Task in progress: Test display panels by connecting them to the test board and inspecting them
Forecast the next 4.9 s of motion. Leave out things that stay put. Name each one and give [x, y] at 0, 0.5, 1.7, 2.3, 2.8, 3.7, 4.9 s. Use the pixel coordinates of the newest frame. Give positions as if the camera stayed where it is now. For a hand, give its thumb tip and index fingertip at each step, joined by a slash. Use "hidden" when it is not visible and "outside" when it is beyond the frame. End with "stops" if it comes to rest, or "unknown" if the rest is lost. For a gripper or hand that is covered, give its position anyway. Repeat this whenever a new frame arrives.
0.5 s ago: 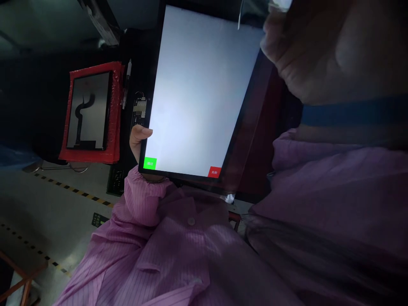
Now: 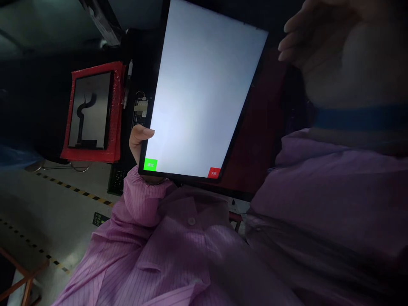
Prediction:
display panel with flex cable: [205, 100] [211, 112] [244, 126] [212, 127] [217, 117] [217, 117] [225, 125]
red bubble-wrap sleeve: [255, 136] [255, 136] [255, 136] [255, 136] [255, 136] [255, 136] [223, 122]

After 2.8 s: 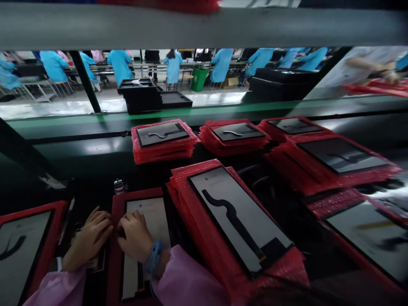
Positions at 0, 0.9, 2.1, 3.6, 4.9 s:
display panel with flex cable: [148, 238] [148, 238] [151, 245] hidden outside
red bubble-wrap sleeve: [142, 242] [142, 242] [150, 242] hidden outside
left hand: [113, 227]/[114, 229] [111, 227]/[112, 230] [149, 292]/[112, 252] unknown
right hand: [115, 236]/[117, 232] [112, 231]/[113, 231] [162, 188]/[160, 189] [170, 248]/[168, 230] [131, 250]/[131, 259]

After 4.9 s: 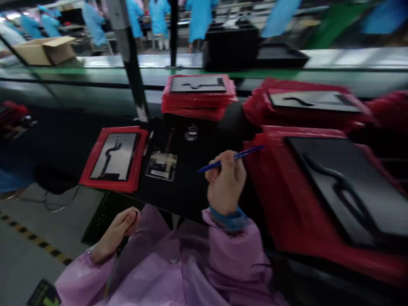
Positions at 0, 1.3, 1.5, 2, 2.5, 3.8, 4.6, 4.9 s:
display panel with flex cable: [347, 189] [347, 189] [347, 189] [347, 189] [347, 189] [347, 189] [347, 189] [343, 173]
red bubble-wrap sleeve: [338, 196] [338, 196] [338, 196] [338, 196] [338, 196] [338, 196] [338, 196] [332, 182]
blue pen: [231, 159] [119, 163] [145, 147] [190, 140] [228, 162] hidden hidden outside
left hand: [137, 208]/[136, 223] [122, 204]/[126, 203] [129, 203]/[133, 204] [177, 204]/[180, 203] [184, 188]/[188, 187] unknown
right hand: [223, 152]/[210, 166] [100, 165]/[107, 168] [128, 141]/[129, 144] [188, 135]/[185, 129] [213, 154]/[201, 168] unknown

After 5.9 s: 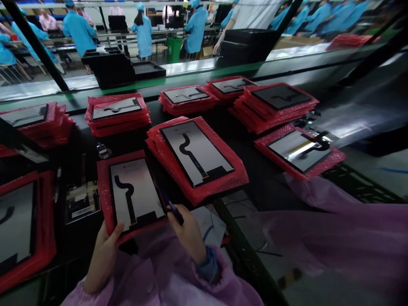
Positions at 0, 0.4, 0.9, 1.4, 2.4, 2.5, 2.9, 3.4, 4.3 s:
blue pen: [173, 210] [165, 172] [163, 179] [163, 179] hidden hidden hidden hidden hidden
left hand: [124, 218]/[121, 214] [131, 218]/[133, 210] [128, 225]/[135, 217] [127, 225]/[131, 224] [134, 235]/[137, 228] [134, 235]/[137, 228] [134, 233]/[136, 224] [134, 235]/[136, 225] [133, 236]/[135, 225]
right hand: [171, 212]/[165, 208] [172, 188]/[166, 173] [128, 202]/[136, 198] [131, 201]/[133, 204] [131, 208]/[130, 205] [132, 208]/[131, 207] [133, 211]/[132, 206] [134, 213]/[134, 205] [148, 220]/[135, 216]

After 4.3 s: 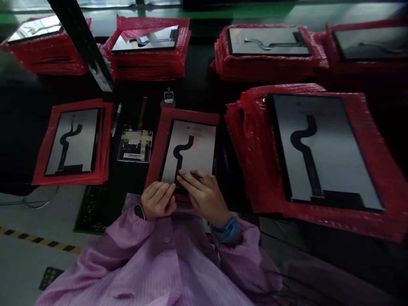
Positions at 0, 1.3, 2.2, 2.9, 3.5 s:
left hand: [171, 195]/[176, 186] [171, 197]/[178, 186] [179, 176]/[179, 170] [141, 113]/[134, 94] [164, 119]/[169, 112]
right hand: [188, 187]/[176, 177] [185, 190]/[174, 181] [190, 175]/[196, 148] [176, 145]/[179, 127] [142, 165]/[139, 145]

